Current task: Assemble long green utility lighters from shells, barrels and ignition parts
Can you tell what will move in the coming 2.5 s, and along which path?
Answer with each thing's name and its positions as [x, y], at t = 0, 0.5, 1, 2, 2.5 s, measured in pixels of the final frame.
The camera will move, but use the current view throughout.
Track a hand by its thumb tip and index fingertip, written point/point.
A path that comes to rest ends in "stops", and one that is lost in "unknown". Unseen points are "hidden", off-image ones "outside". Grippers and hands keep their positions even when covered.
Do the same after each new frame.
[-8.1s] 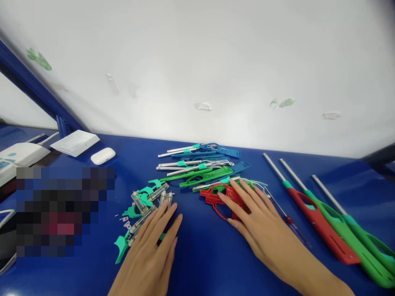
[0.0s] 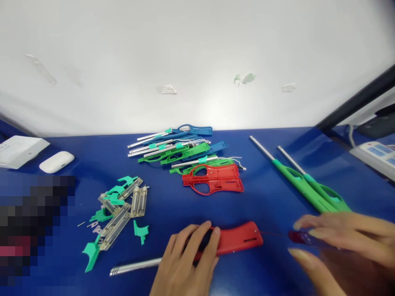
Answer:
small screwdriver: [299, 237] [303, 235] [304, 236] [306, 241] [290, 204]
right hand: [305, 241]/[305, 224] [323, 237]/[319, 225] [316, 238]/[311, 239] [296, 234]/[327, 248] [299, 217]/[306, 225]

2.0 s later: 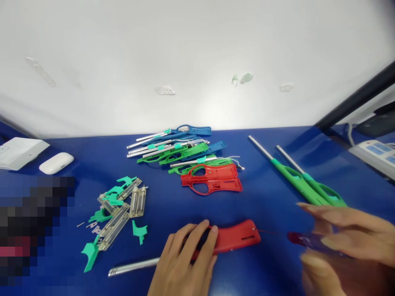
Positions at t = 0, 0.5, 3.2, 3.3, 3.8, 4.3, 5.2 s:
red utility lighter body: [221, 240] [222, 239] [219, 248] [220, 247] [219, 246] [224, 245] [228, 250]
small screwdriver: [296, 238] [285, 203] [260, 202] stops
left hand: [206, 253]/[216, 230] [204, 253]/[215, 229] [203, 250]/[215, 235] [204, 249]/[215, 234] [201, 251]/[214, 234] [205, 254]/[215, 235] [210, 256]/[221, 238]
right hand: [291, 232]/[322, 245] [295, 216]/[302, 223] unknown

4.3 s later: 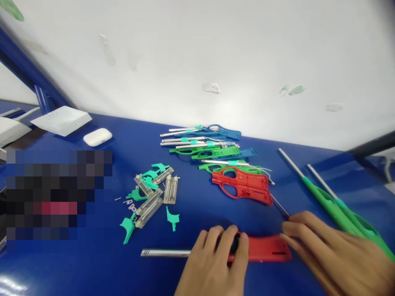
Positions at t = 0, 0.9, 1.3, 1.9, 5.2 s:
red utility lighter body: [253, 248] [257, 254] [254, 248] [266, 253] [254, 248]
left hand: [236, 252]/[244, 237] [237, 255]/[248, 241] [236, 261]/[246, 237] [241, 265]/[247, 256] [232, 268]/[233, 246]
right hand: [298, 245]/[273, 237] [236, 185]/[225, 185] [289, 248]/[276, 225] [297, 254]/[279, 236] [281, 259]/[271, 234]

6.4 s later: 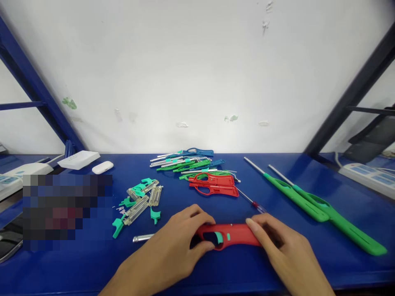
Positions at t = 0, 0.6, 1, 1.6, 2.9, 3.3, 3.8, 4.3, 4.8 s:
red utility lighter body: [231, 235] [230, 230] [229, 228] [227, 224] [225, 235] [227, 234] [222, 230] [215, 228] [215, 228]
red shell cover: hidden hidden hidden [229, 217] [197, 206] stops
metal barrel with wires: hidden hidden hidden hidden [187, 226] [182, 222] [165, 208] [156, 201] [169, 209]
teal trigger piece: hidden hidden hidden [216, 233] [212, 231] [214, 227] [176, 236] stops
clear fuel tank: hidden hidden hidden hidden [237, 227] [238, 228] [221, 217] [212, 211] [234, 213]
left hand: [212, 242]/[217, 227] [221, 249]/[215, 230] [222, 248]/[216, 227] [210, 227]/[215, 217] [181, 224]/[191, 231] [183, 217]/[192, 224] [179, 200]/[184, 204] [177, 196]/[178, 196] [184, 201]/[189, 203]
right hand: [247, 220]/[249, 229] [250, 237]/[246, 219] unknown

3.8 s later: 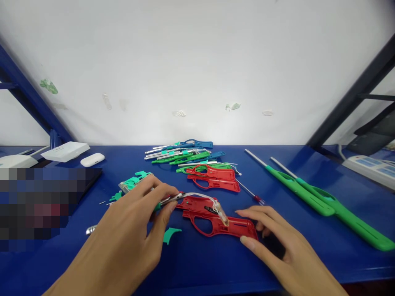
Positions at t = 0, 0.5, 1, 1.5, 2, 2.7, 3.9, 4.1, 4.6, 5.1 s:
metal barrel with wires: [158, 206] [146, 199] [161, 207] [129, 197] [209, 164] [204, 175] [204, 175] [204, 175] [204, 175] hidden
clear fuel tank: [221, 214] [211, 208] [235, 209] [259, 199] [257, 202] [249, 208] [238, 209] [241, 207] [266, 200] [177, 188]
left hand: [174, 196]/[180, 201] [170, 192]/[173, 192] [179, 198]/[185, 200] [155, 182]/[157, 184] [215, 175]/[213, 166] [240, 192]/[240, 203] [253, 187]/[234, 210] [235, 179]/[222, 200] [195, 172]/[187, 186] [130, 190]/[127, 200]
right hand: [243, 232]/[237, 216] [219, 203]/[218, 198] [224, 205]/[219, 206] [252, 195]/[246, 194] [249, 197]/[244, 195] [240, 206]/[235, 201] [241, 215]/[230, 223] [250, 214]/[240, 222] [258, 206]/[252, 203] [170, 195]/[174, 191]

